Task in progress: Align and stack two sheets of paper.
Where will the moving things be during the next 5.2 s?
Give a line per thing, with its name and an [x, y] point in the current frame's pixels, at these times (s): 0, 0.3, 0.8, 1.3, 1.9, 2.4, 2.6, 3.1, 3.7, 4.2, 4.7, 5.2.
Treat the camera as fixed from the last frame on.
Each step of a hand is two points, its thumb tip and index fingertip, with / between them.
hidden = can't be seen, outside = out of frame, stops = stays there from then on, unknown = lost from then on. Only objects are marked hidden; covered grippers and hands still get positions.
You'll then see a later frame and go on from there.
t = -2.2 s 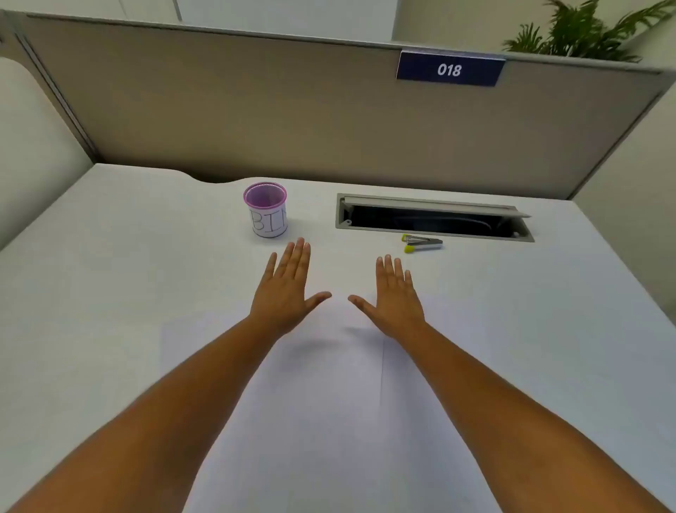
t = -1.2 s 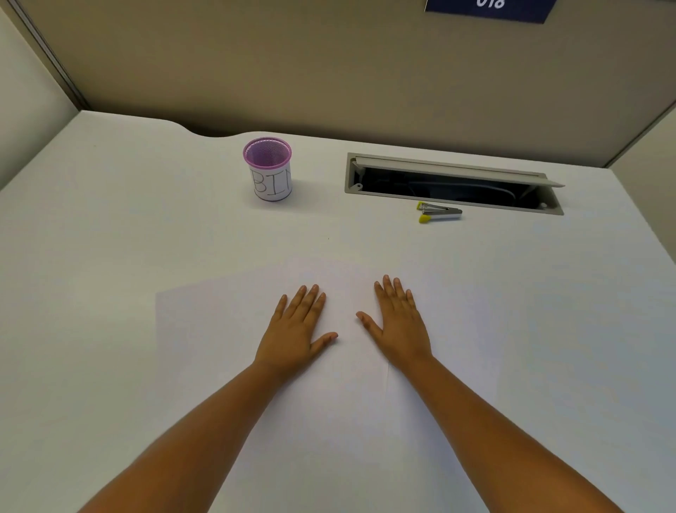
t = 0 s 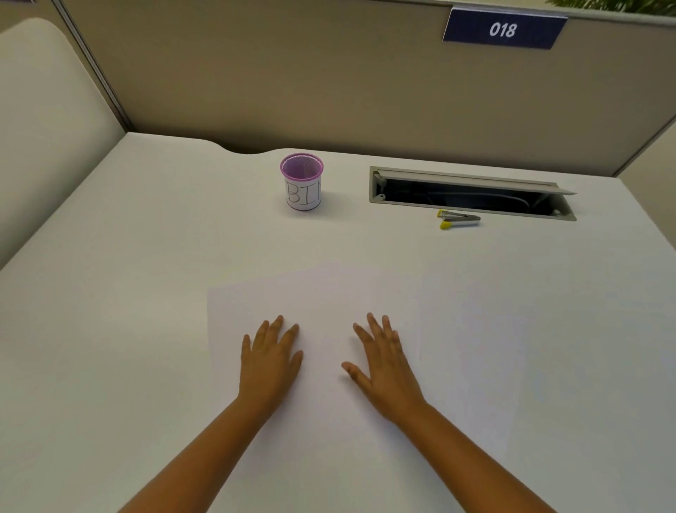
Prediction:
white paper sheet: [301, 354] [301, 354] [304, 359] [300, 349] [312, 342] [328, 352] [335, 352] [334, 350] [368, 280] [338, 242] [343, 260] [350, 254]
white paper sheet: [370, 344] [370, 344] [370, 344] [370, 344] [370, 344] [370, 344] [375, 353] [377, 347] [426, 239] [383, 239] hidden hidden
left hand: [299, 346]/[292, 318] [255, 348]/[245, 325] [251, 352]/[225, 352] [240, 328]/[236, 322] [260, 321]/[260, 313] [272, 328]/[272, 321] [280, 328]/[279, 321] [286, 325]/[288, 319] [324, 274]/[323, 261] [277, 244]/[277, 244] [287, 255]/[268, 229] [271, 262]/[279, 251]
right hand: [345, 364]/[354, 319] [350, 368]/[359, 339] [351, 365]/[358, 339] [346, 359]/[363, 321] [399, 399]/[447, 357] [416, 351]/[440, 352] [386, 345]/[433, 350] [395, 337]/[409, 341] [427, 291]/[418, 275] [412, 283]/[418, 258] [392, 275]/[410, 250] [385, 297]/[411, 266]

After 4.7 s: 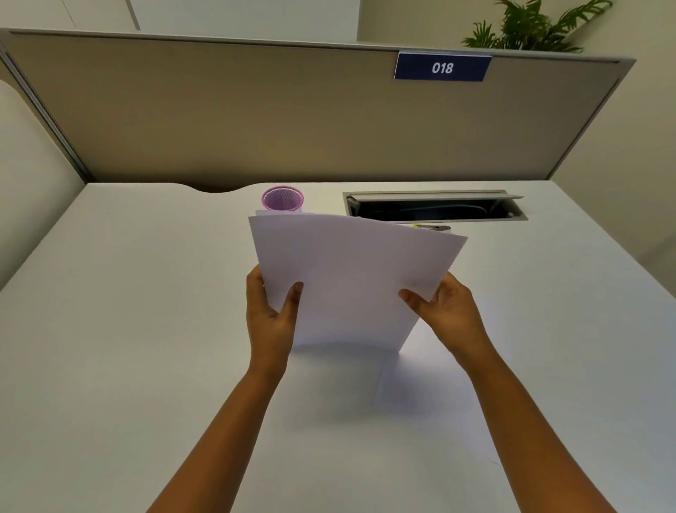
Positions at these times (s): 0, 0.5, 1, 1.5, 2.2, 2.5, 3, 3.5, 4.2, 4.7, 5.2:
white paper sheet: [349, 280] [351, 274] [355, 275] [356, 272] [360, 271] [358, 262] [356, 280] [341, 309] [337, 358] stops
white paper sheet: [441, 381] [441, 381] [441, 381] [441, 381] [441, 381] [441, 381] [441, 381] [441, 381] [441, 381] [474, 361] [476, 364]
left hand: [297, 282]/[273, 261] [279, 292]/[283, 281] [277, 295]/[282, 282] [281, 295]/[279, 271] [285, 297]/[287, 284] [287, 303]/[287, 290] [283, 314]/[285, 302] [275, 327]/[279, 322] [277, 363]/[283, 363] stops
right hand: [400, 286]/[410, 262] [393, 309]/[410, 277] [410, 301]/[419, 272] [407, 303]/[419, 270] [415, 296]/[419, 271] [416, 301]/[417, 277] [411, 322]/[410, 298] [408, 318]/[407, 299] [463, 362]/[513, 365] [485, 364]/[524, 358] [512, 351]/[509, 343]

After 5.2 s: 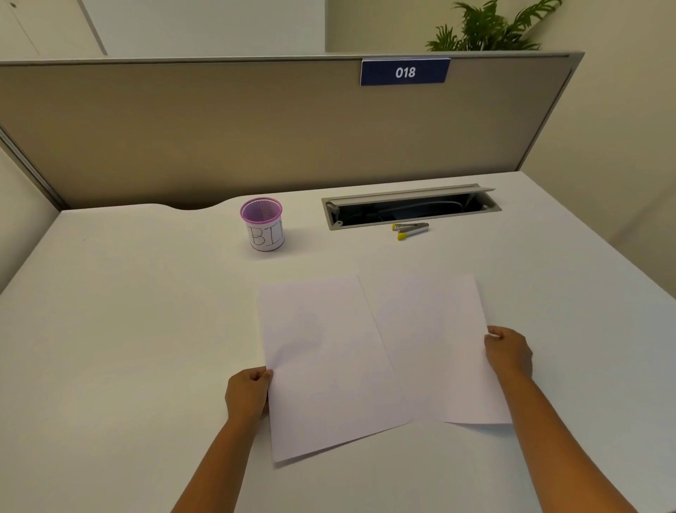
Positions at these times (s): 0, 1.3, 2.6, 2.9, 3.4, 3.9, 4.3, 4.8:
white paper sheet: [327, 363] [332, 363] [329, 358] [335, 345] [324, 234] [332, 267] [338, 262] [342, 285]
white paper sheet: [435, 347] [345, 335] hidden hidden hidden hidden hidden hidden
left hand: [267, 371]/[277, 376] [269, 372]/[275, 372] [266, 372]/[270, 369] [268, 347]/[272, 340] [251, 286]/[249, 270] [271, 319]/[273, 308] [275, 319]/[275, 308] [267, 308]/[264, 294]
right hand: [495, 337]/[492, 330] [390, 332]/[388, 326] [385, 331]/[390, 327] [383, 310]/[387, 306] [397, 249]/[395, 238] [392, 290]/[387, 278] [394, 292]/[388, 281] [407, 286]/[400, 271]

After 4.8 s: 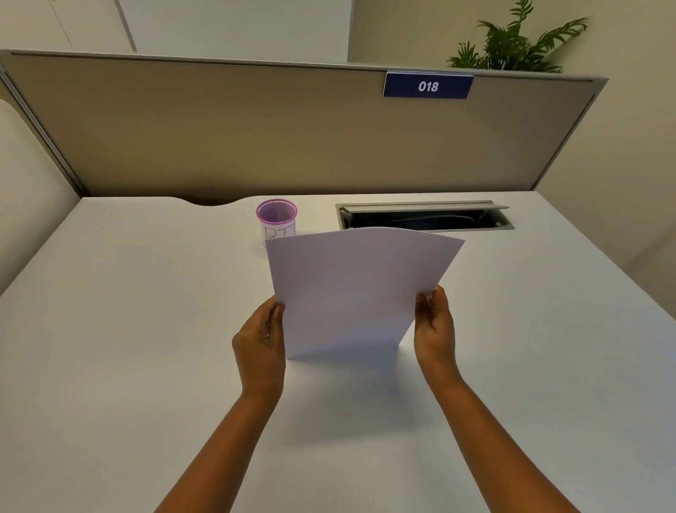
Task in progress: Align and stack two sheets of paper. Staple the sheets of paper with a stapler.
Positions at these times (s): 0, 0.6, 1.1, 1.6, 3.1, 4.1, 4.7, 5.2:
white paper sheet: [354, 291] [356, 267] [358, 335] [357, 386] [361, 367] [360, 372] [361, 373] [333, 363]
small silver and yellow stapler: [425, 240] [425, 240] [425, 240] [425, 240] [371, 249] [335, 231] [331, 239] [344, 232]
left hand: [279, 308]/[277, 294] [278, 295]/[280, 286] [285, 318]/[288, 315] [294, 327]/[300, 331] [306, 329]/[312, 331] [306, 320]/[313, 320] [306, 321]/[311, 320] [295, 299]/[302, 299]
right hand: [419, 297]/[413, 282] [420, 293]/[415, 275] [425, 307]/[412, 297] [408, 345]/[403, 347] [376, 267]/[378, 257] [329, 247]/[323, 246] [326, 253]/[325, 253] [344, 239]/[336, 246]

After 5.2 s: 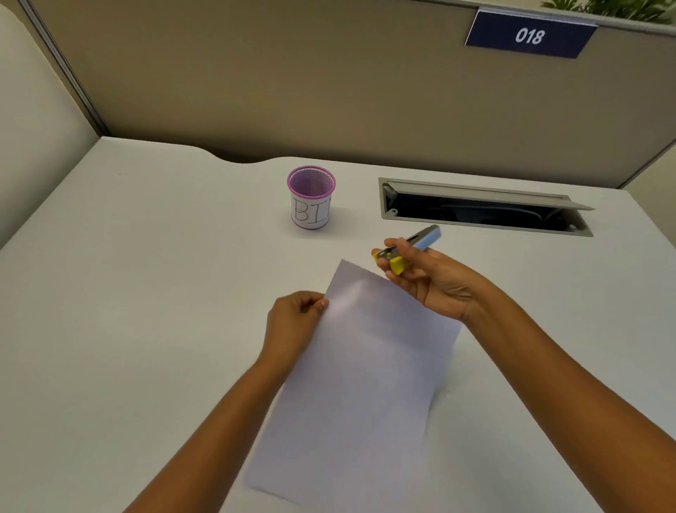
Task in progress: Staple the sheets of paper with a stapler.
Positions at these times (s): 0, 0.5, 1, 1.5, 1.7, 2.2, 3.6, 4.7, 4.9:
white paper sheet: [359, 386] [350, 338] [376, 381] [392, 389] [392, 389] [388, 393] [379, 397] [400, 391] [406, 391]
small silver and yellow stapler: [408, 246] [517, 264] [524, 326] [514, 323] [510, 322] [504, 324] [488, 318] [497, 232] [452, 229]
left hand: [323, 300]/[331, 301] [351, 250]/[357, 253] [411, 298]/[410, 296] [427, 307]/[427, 308] [427, 305]/[428, 305] [425, 309]/[427, 310] [461, 324]/[449, 297] [377, 286]/[384, 294] [367, 291]/[376, 296]
right hand: [396, 241]/[382, 245] [533, 281]/[478, 259] [506, 325]/[486, 306] [476, 321]/[484, 303] [473, 321]/[483, 304] [469, 320]/[475, 306] [462, 312]/[466, 303] [483, 241]/[481, 243] [452, 247]/[457, 232]

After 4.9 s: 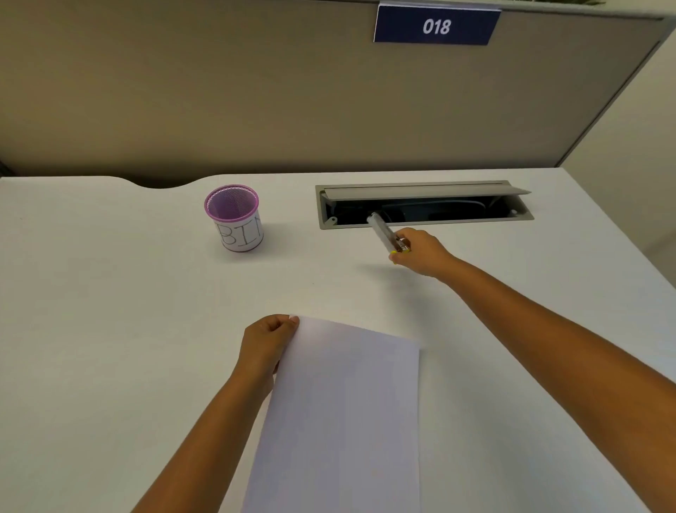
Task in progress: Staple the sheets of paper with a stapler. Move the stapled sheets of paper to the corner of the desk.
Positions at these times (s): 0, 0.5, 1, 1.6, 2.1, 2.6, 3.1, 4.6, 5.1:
white paper sheet: [343, 423] [346, 413] [349, 415] [407, 496] outside [404, 506] [350, 492] [348, 367] [376, 377]
small silver and yellow stapler: [387, 234] [364, 246] [370, 244] stops
left hand: [295, 317]/[305, 322] [276, 335]/[289, 329] [280, 340]/[291, 336] [359, 404]/[376, 377] [495, 340]/[481, 261] [430, 300]/[409, 318] [389, 328]/[373, 327] [198, 196]/[222, 239] [137, 231]/[180, 236]
right hand: [388, 253]/[394, 236] [380, 252]/[374, 237] [349, 298]/[346, 299] [393, 383]/[381, 397] [558, 366]/[536, 336] [454, 344]/[435, 336] [416, 342]/[400, 352] [446, 395]/[423, 408] [443, 424]/[415, 410]

